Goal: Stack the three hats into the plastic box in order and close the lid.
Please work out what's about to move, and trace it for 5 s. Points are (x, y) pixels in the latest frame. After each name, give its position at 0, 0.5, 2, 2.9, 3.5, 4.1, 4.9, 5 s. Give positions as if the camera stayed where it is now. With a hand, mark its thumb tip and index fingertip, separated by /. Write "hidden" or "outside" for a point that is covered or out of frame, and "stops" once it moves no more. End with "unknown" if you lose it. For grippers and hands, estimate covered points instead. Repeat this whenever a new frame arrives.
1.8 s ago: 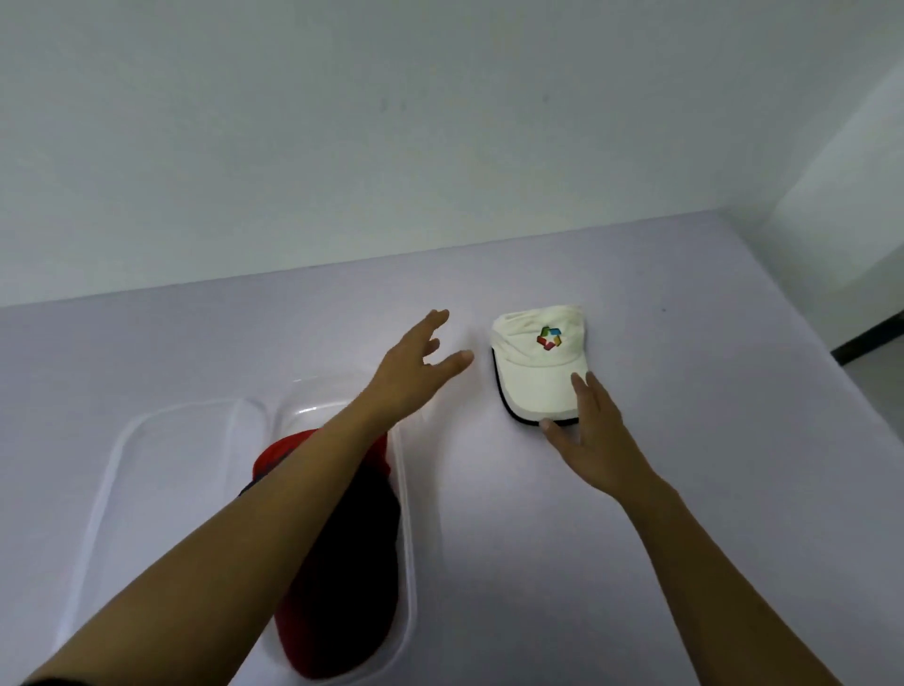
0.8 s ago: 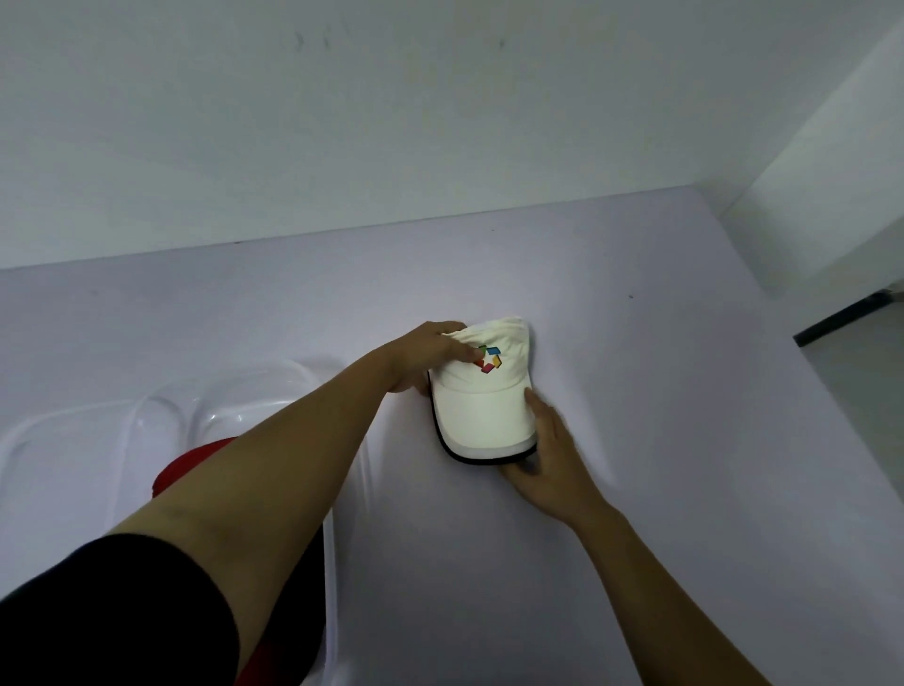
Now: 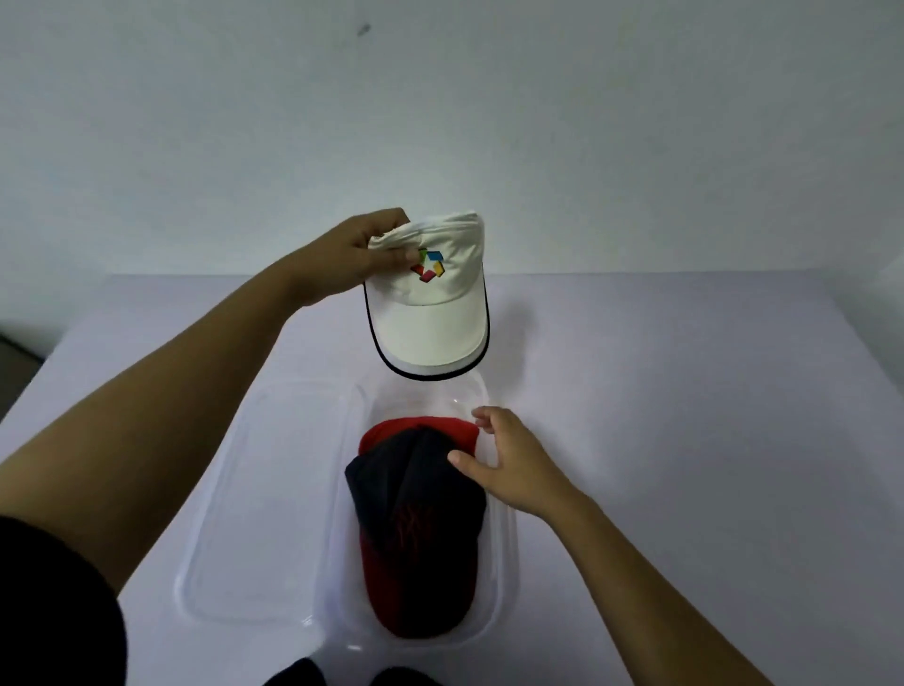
white cap with colorful logo: (429, 294) (386, 314) (409, 393) (416, 396) stops
stacked navy and red caps: (418, 523) (418, 523) (398, 518) (411, 514) stops
left hand: (419, 256)/(405, 260) (370, 279)/(364, 285) (395, 388)/(398, 394) (410, 391)/(405, 398) (402, 387)/(388, 395) (388, 379)/(385, 385) (387, 407)/(399, 416) (382, 398)/(381, 388)
right hand: (442, 457)/(467, 405) (405, 488)/(418, 404) (399, 545)/(394, 458) (440, 393)/(436, 375) (433, 378)/(456, 375) (441, 373)/(454, 361) (446, 377)/(439, 373) (449, 380)/(442, 374)

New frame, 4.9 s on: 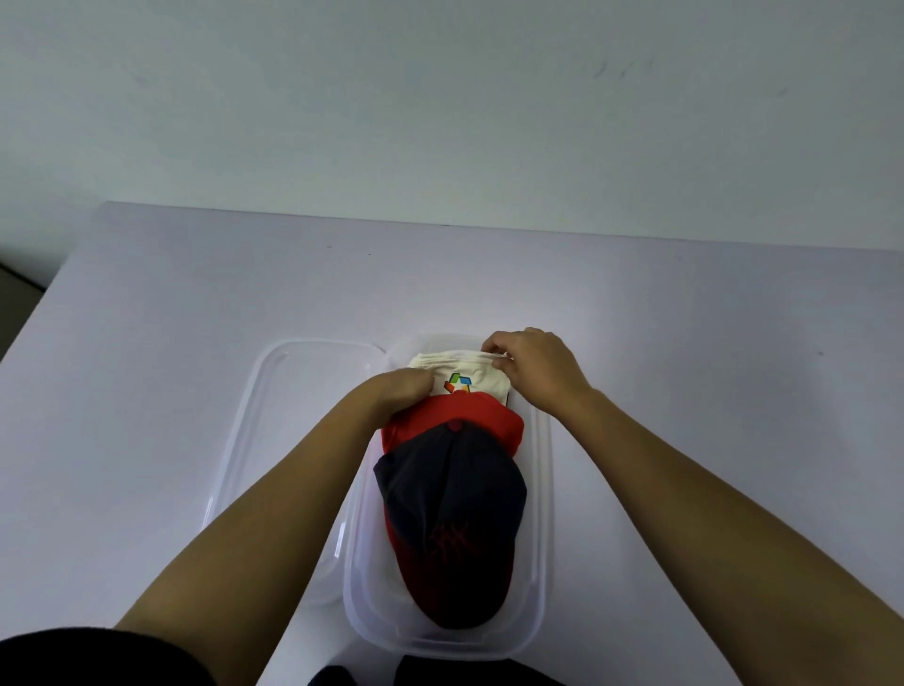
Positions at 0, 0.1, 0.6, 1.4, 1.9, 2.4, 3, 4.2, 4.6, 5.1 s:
clear plastic lid: (287, 446) (287, 446) (287, 446) (287, 446) (293, 477) (270, 483) (435, 504) (450, 489) stops
left hand: (426, 386)/(436, 393) (420, 375)/(417, 361) (407, 374)/(404, 373) (436, 488)/(425, 431) (266, 528)/(190, 515) (204, 500)/(167, 492) (328, 563)/(323, 491) (382, 493)/(382, 450) (377, 498)/(381, 454) (396, 588)/(357, 539)
right hand: (493, 355)/(484, 348) (497, 359)/(487, 351) (488, 413)/(488, 389) (455, 540)/(474, 452) (513, 601)/(550, 523) (506, 595)/(547, 520) (513, 498)/(560, 445) (502, 485)/(546, 446) (506, 485)/(553, 455) (502, 595)/(526, 550)

